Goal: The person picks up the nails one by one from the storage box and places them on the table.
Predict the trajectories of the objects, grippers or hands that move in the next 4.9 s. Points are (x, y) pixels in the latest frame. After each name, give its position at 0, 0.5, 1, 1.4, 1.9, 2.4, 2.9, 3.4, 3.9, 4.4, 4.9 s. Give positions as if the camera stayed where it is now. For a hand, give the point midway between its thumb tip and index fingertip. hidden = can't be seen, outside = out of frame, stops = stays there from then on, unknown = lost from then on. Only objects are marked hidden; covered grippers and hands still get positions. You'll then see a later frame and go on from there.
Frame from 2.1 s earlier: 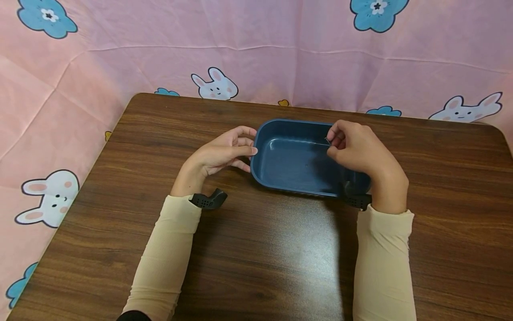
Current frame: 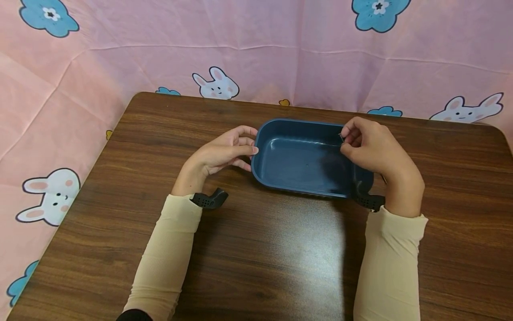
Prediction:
small dark metal nail: (342, 138) (347, 137) (353, 134) (356, 133) (361, 133) (368, 133) (375, 134) (378, 136) (383, 138) (384, 143) (384, 144)
right hand: (334, 142) (339, 140) (345, 138) (348, 137) (353, 137) (360, 138) (366, 138) (370, 140) (374, 142) (376, 145) (375, 147)

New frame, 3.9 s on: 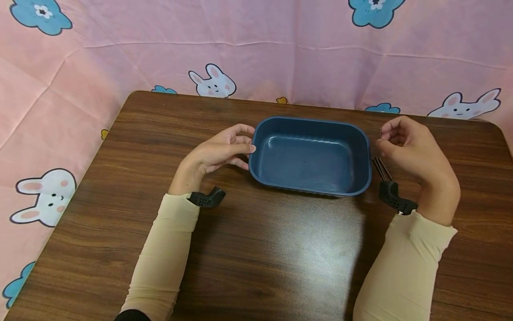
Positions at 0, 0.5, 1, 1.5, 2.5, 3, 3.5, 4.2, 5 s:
small dark metal nail: (381, 136) (382, 140) (382, 141) (382, 143) (382, 151) (380, 152) (379, 154) (378, 158) (380, 161)
right hand: (372, 139) (373, 143) (372, 145) (372, 147) (373, 152) (371, 152) (369, 155) (370, 159) (372, 161)

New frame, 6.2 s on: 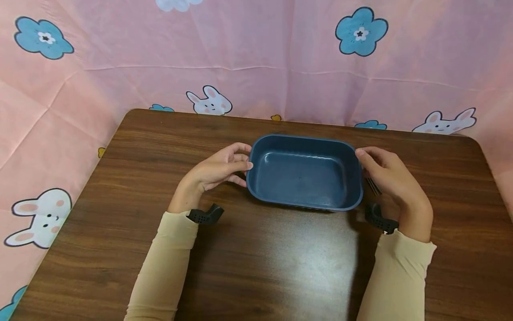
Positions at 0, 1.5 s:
right hand: (348, 152) (342, 162)

